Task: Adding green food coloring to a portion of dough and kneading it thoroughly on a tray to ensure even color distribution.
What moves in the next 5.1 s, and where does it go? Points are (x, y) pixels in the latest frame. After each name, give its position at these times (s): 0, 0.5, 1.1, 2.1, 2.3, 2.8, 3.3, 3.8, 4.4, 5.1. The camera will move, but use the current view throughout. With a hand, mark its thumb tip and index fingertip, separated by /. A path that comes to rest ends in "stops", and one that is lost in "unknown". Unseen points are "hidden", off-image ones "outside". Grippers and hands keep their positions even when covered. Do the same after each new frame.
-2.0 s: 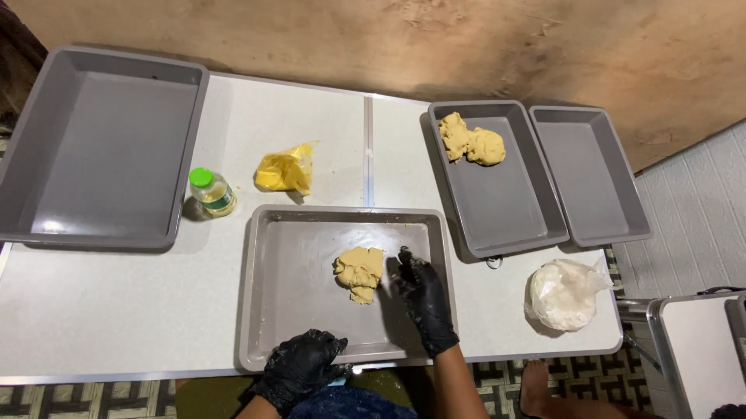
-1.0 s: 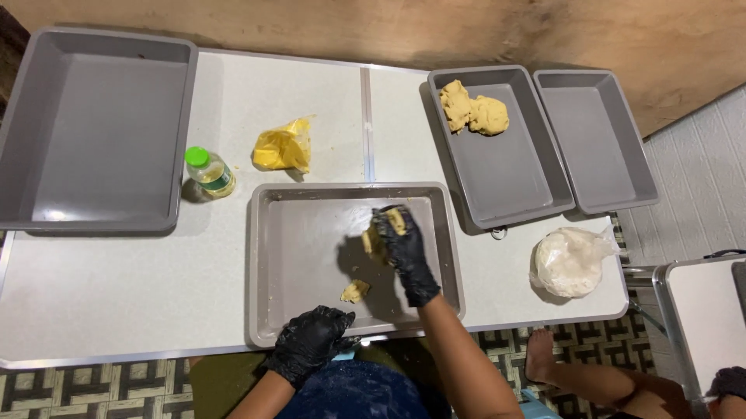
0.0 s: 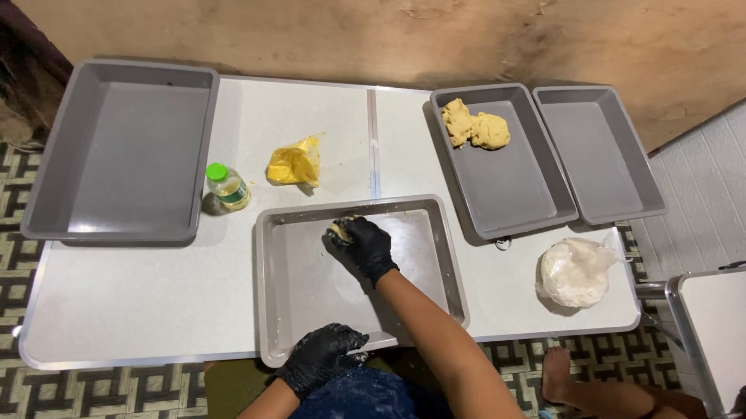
small yellow dough piece: (343, 230) (385, 226) (303, 301) (371, 302) (369, 304) (370, 301) (389, 267) (370, 272) (382, 278) (364, 280)
left hand: (357, 357)/(367, 339) (357, 357)/(362, 339) (354, 353)/(364, 333) (359, 359)/(364, 337) (357, 358)/(364, 334) (358, 356)/(361, 333) (355, 355)/(362, 333) (354, 349)/(358, 337) (362, 355)/(358, 338) (360, 353)/(350, 341)
right hand: (331, 238)/(345, 237) (377, 216)/(377, 214) (296, 310)/(296, 295) (359, 303)/(365, 298) (356, 307)/(361, 301) (359, 304)/(360, 296) (430, 274)/(428, 232) (369, 283)/(369, 252) (400, 274)/(388, 254) (353, 283)/(357, 266)

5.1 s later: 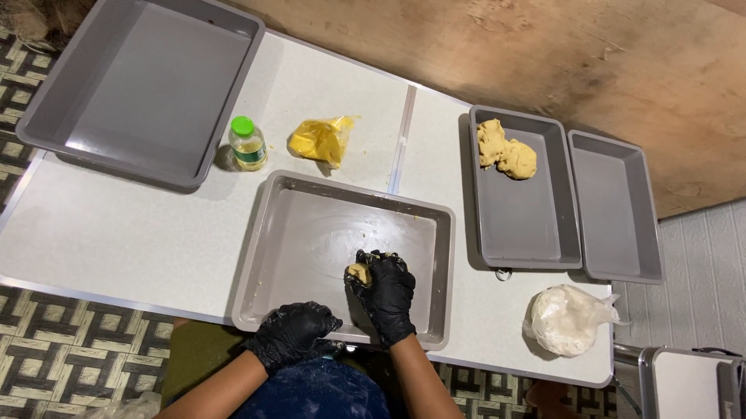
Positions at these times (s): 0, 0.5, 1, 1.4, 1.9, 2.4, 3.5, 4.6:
small yellow dough piece: (359, 274) (375, 266) (477, 244) (490, 189) stops
small red-capped bottle: hidden hidden hidden hidden hidden hidden (622, 374) (591, 363)
left hand: (338, 347)/(331, 332) (336, 349)/(338, 327) (336, 346)/(339, 322) (337, 346)/(341, 324) (340, 340)/(340, 319) (326, 336)/(343, 324) (327, 343)/(344, 328) (332, 343)/(346, 323)
right hand: (350, 275)/(359, 259) (374, 263)/(376, 253) (506, 268)/(467, 247) (406, 293)/(407, 266) (358, 264)/(359, 262) (426, 230)/(428, 221) (410, 288)/(407, 285) (609, 361)/(643, 371)

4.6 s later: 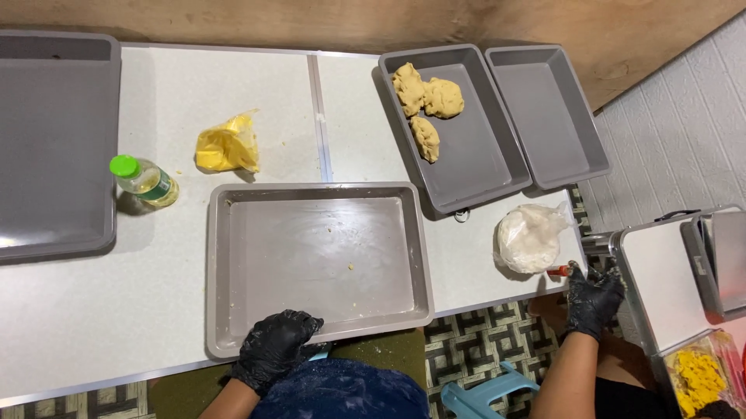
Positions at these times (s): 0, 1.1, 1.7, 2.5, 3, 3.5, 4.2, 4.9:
small yellow dough piece: (425, 137) (425, 137) (425, 137) (425, 137) (425, 137) (425, 137) (415, 122) hidden
large yellow dough lump: (443, 98) (443, 98) (443, 98) (438, 89) (436, 86) (477, 79) (332, 247) (323, 257)
small red-capped bottle: (561, 271) (522, 241) (451, 244) stops
left hand: (315, 344)/(322, 321) (303, 340)/(322, 318) (301, 336)/(320, 322) unknown
right hand: (576, 264)/(608, 262) (514, 237)/(537, 215) (460, 246)/(493, 218) (429, 113)/(439, 64) (425, 98)/(436, 77) (485, 65)/(471, 65) (412, 133)/(418, 120) (336, 266)/(315, 244)

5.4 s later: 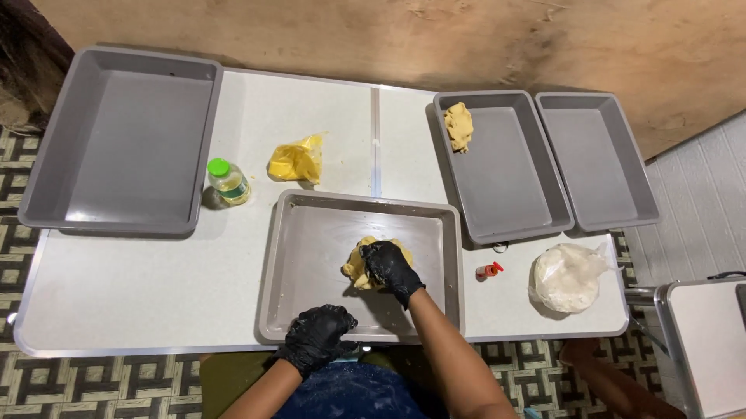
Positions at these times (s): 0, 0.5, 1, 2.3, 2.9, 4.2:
large yellow dough lump: (371, 263) (380, 260) (367, 271) (349, 268) (365, 262) (356, 273)
left hand: (345, 343)/(354, 328) (347, 341)/(344, 336) (338, 344)/(345, 333) (352, 354)/(339, 337) (351, 351)/(339, 336) (252, 188)/(205, 171)
right hand: (362, 252)/(359, 257) (374, 259)/(341, 265) (383, 230)/(376, 236) (357, 278)/(362, 252) (363, 267)/(374, 220) (382, 290)/(375, 267)

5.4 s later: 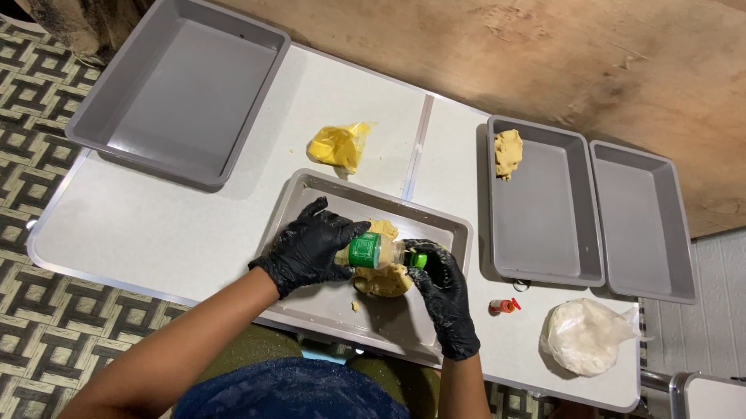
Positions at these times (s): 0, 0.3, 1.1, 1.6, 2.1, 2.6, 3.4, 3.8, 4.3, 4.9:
large yellow dough lump: (382, 272) (382, 272) (382, 272) (382, 272) (382, 272) (382, 272) (382, 272) (368, 255) (375, 253) (371, 246)
oil bottle with green label: (367, 250) (363, 238) (366, 240) (367, 240) (370, 242) (368, 247) (268, 180) stops
green bottle cap: (418, 261) (432, 262) (436, 265) (436, 266) (426, 264) (404, 250) (262, 160) stops
left hand: (353, 276)/(367, 226) (341, 250)/(368, 212) (336, 239)/(371, 218) (335, 237)/(371, 216) (349, 254)/(375, 217) (351, 255)/(370, 221) (272, 193)/(242, 160) (286, 251)/(279, 208) stops
right hand: (409, 267)/(416, 241) (427, 274)/(432, 249) (431, 277)/(435, 252) (432, 277)/(436, 253) (418, 271)/(429, 245) (397, 262)/(406, 246) (380, 255)/(393, 224) (375, 269)/(376, 230) (384, 245)/(385, 227) (376, 248)/(383, 214)

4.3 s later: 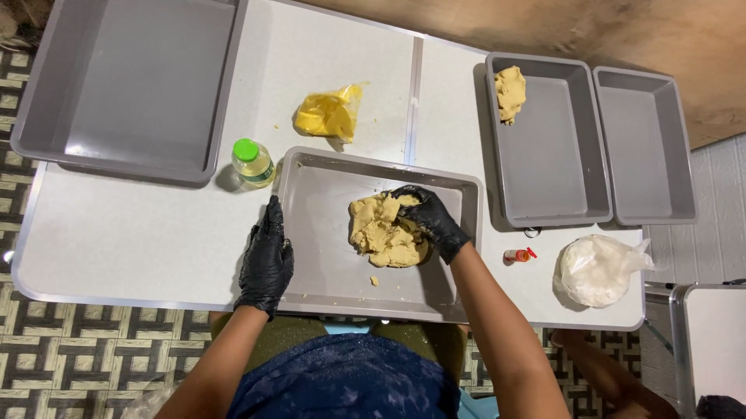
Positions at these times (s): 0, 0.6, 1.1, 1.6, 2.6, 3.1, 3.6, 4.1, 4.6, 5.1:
large yellow dough lump: (386, 229) (382, 226) (366, 230) (379, 220) (382, 228) (364, 229) (381, 224) (375, 234) (376, 222) (370, 224)
right hand: (393, 218)/(391, 198) (388, 226)/(389, 188) (358, 227)/(362, 196) (376, 225)/(385, 191) (405, 206)/(406, 197) (351, 250)/(355, 212) (378, 224)/(384, 180) (381, 264)/(393, 203) (390, 227)/(386, 202) (402, 258)/(376, 243)

